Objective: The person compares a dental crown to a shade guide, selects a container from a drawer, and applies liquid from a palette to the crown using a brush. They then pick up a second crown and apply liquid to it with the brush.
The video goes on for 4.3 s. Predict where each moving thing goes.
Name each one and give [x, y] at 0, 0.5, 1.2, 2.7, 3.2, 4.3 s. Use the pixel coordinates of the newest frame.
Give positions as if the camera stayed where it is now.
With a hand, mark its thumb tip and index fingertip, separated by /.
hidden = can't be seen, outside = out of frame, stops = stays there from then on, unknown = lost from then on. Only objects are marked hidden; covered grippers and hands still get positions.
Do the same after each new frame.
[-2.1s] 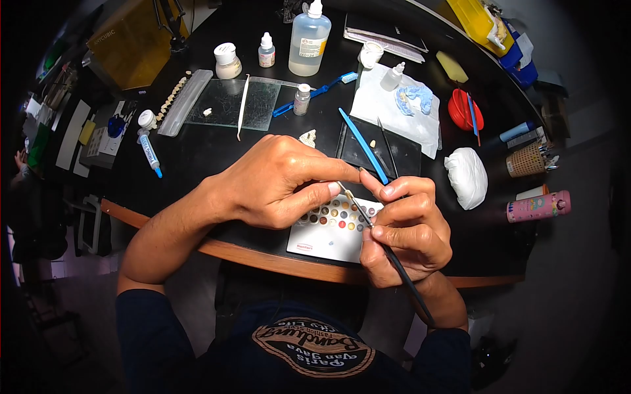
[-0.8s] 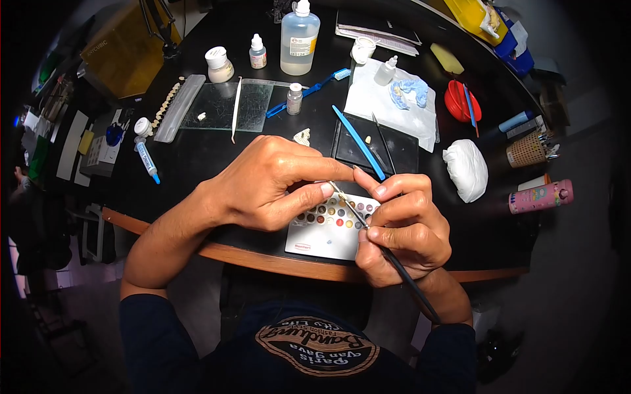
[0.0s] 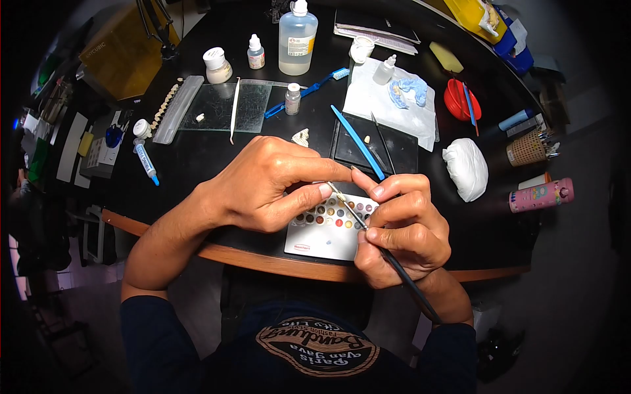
ivory dental crown: [340, 196] [340, 195] [340, 196] [338, 190] [341, 184] [345, 182]
right hand: [361, 229]/[370, 234] [362, 230]/[371, 232] [365, 230]/[374, 233] [367, 226]/[379, 229] [371, 224]/[383, 227] [370, 222]/[382, 224]

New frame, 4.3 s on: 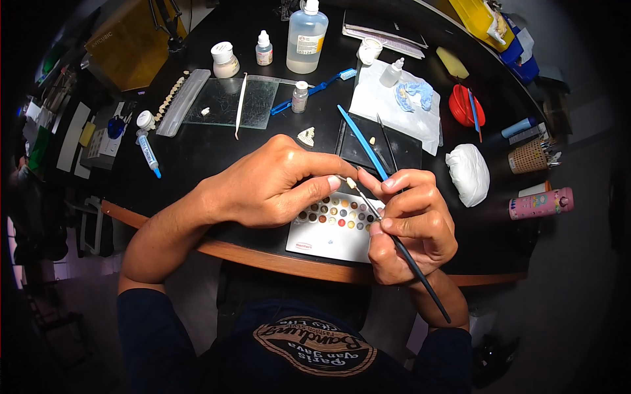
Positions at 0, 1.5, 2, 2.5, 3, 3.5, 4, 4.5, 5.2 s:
black-handled fine brush: [405, 253] [388, 242] [391, 242] [389, 241] [395, 244] [409, 257] [413, 259] stops
ivory dental crown: [351, 182] [352, 163] [352, 163] [353, 164] [353, 164] [355, 191] stops
left hand: [331, 182]/[355, 174] [334, 171]/[344, 198] [337, 171]/[349, 192] [338, 173]/[346, 197] [340, 172]/[351, 192] [339, 189]/[361, 185] [338, 193]/[359, 190] stops
right hand: [375, 222]/[387, 225] [363, 207]/[373, 211] [363, 205]/[374, 207] [363, 204]/[373, 209] [369, 208]/[381, 211] [378, 232]/[392, 231] [380, 233]/[394, 235] [383, 233]/[399, 235] [376, 227]/[389, 228]

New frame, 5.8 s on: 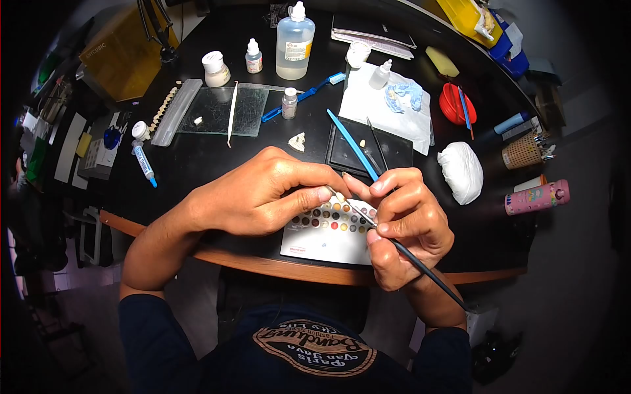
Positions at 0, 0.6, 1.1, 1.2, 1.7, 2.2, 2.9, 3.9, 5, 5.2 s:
black-handled fine brush: [409, 254] [456, 237] [424, 280] [423, 280] [423, 263] [375, 230] [372, 226] [377, 227] [375, 234] [376, 236]
curved metal locking tweezers: [330, 189] [317, 160] [308, 142] [309, 141] [307, 176] [299, 189] stops
ivory dental crown: [340, 197] [326, 159] [312, 131] [314, 129] [326, 133] [327, 139] [330, 142] [330, 143] [322, 143] [323, 144]
left hand: [327, 198]/[346, 195] [319, 167]/[337, 169] [306, 147]/[299, 161] [307, 145]/[300, 158] [313, 150]/[346, 181] [310, 153]/[346, 188] [311, 155]/[345, 187] [312, 157]/[346, 189] [301, 157]/[338, 203] [301, 158]/[338, 204]
right hand: [372, 230]/[384, 231] [426, 219]/[438, 215] [397, 265]/[399, 267] [396, 265]/[398, 267] [396, 229]/[408, 231] [341, 182]/[353, 186] [342, 184]/[348, 183] [344, 183]/[354, 184] [340, 194]/[347, 191] [343, 196]/[349, 194]

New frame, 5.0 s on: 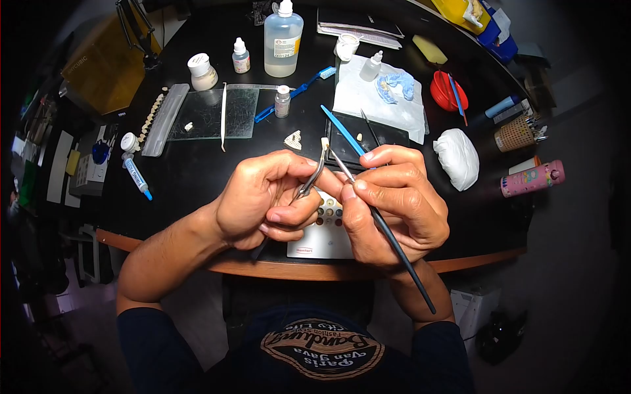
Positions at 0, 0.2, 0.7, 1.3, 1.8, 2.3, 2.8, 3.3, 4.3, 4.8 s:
black-handled fine brush: [386, 230] [388, 232] [387, 231] [386, 227] [392, 227] [390, 227] [376, 225] [369, 218] [387, 229] [424, 250]
curved metal locking tweezers: [302, 192] [302, 193] [301, 193] [302, 192] [307, 193] [307, 197] [305, 194] [302, 196] [304, 193] [334, 175]
ivory dental crown: [324, 142] [325, 142] [326, 143] [325, 142] [331, 141] [337, 143] [334, 133] [330, 133] [335, 133] [353, 179]
left hand: [303, 157]/[345, 202] [303, 159]/[345, 202] [303, 158]/[346, 201] [304, 159]/[348, 200] [314, 158]/[352, 194] [320, 160]/[350, 185] [316, 148]/[350, 169] [315, 151]/[341, 172] [315, 149]/[349, 172] [321, 175]/[350, 176]
right hand: [348, 192]/[356, 190] [351, 194]/[358, 193] [349, 193]/[356, 192] [350, 191]/[359, 189] [354, 188]/[368, 191] [354, 187]/[367, 190] [346, 181]/[353, 182] [341, 176]/[342, 174] [352, 188]/[363, 187] [393, 237]/[406, 233]

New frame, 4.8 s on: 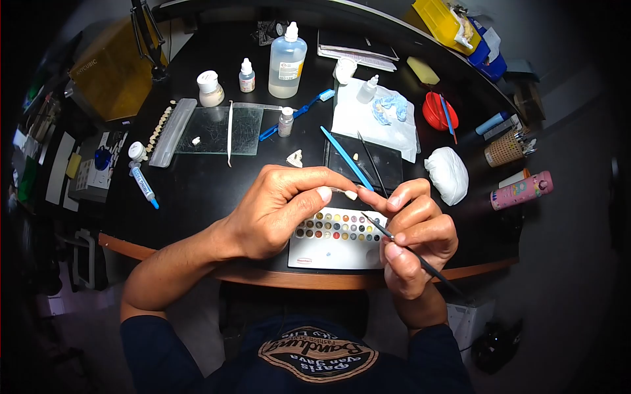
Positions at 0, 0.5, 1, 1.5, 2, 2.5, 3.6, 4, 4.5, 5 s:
black-handled fine brush: [414, 254] [413, 249] [403, 249] [398, 247] [384, 249] [383, 250] [382, 251] [384, 250] [381, 246] [378, 246]
curved metal locking tweezers: [334, 190] [335, 194] [334, 194] [337, 195] [335, 189] [334, 189] [334, 190] [333, 186] [334, 177] [334, 178]
ivory dental crown: [351, 194] [346, 201] [343, 201] [349, 200] [346, 195] [345, 196] [345, 195] [345, 191] [348, 179] [348, 180]
left hand: [324, 190]/[348, 192] [327, 196]/[346, 190] [323, 197]/[341, 191] [319, 197]/[339, 183] [313, 191]/[330, 173] [314, 191]/[333, 172] [311, 192]/[327, 177] [315, 188]/[333, 169] [318, 182]/[339, 164] [317, 183]/[338, 166]
right hand: [386, 243]/[397, 239] [382, 235]/[389, 233] [373, 230]/[385, 228] [369, 225]/[381, 225] [356, 229]/[366, 229] [355, 230]/[366, 229] [356, 234]/[366, 232] [357, 231]/[368, 230] [355, 222]/[362, 216] [354, 226]/[359, 219]

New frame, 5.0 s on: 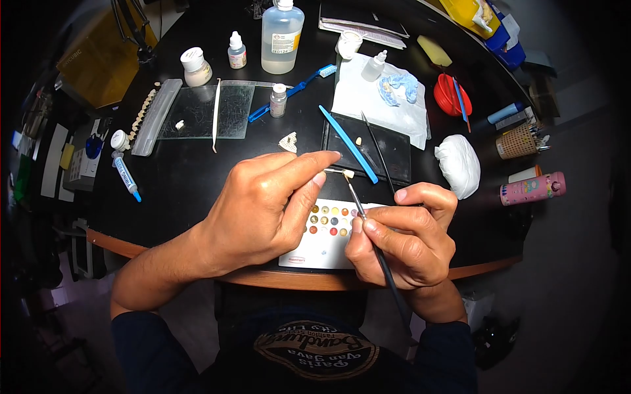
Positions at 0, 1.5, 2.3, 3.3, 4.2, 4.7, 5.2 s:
black-handled fine brush: [381, 256] [392, 268] [396, 270] [403, 270] [414, 155] [404, 159] [396, 151]
curved metal locking tweezers: [331, 170] [325, 190] [325, 192] [323, 191] [302, 147] [306, 153] [307, 154]
ivory dental crown: [348, 173] [336, 200] [336, 202] [334, 200] [316, 152] [318, 159] [320, 159]
left hand: [310, 176]/[337, 155] [308, 196]/[308, 191] [310, 195]/[307, 193] [305, 193]/[306, 190] [291, 148]/[281, 158] [293, 154]/[283, 163] [294, 155]/[286, 164]
right hand: [354, 228]/[359, 223] [362, 244]/[369, 245] [368, 245]/[375, 247] [378, 241]/[389, 246] [410, 151]/[402, 144] [398, 152]/[392, 144] [393, 149]/[394, 142]

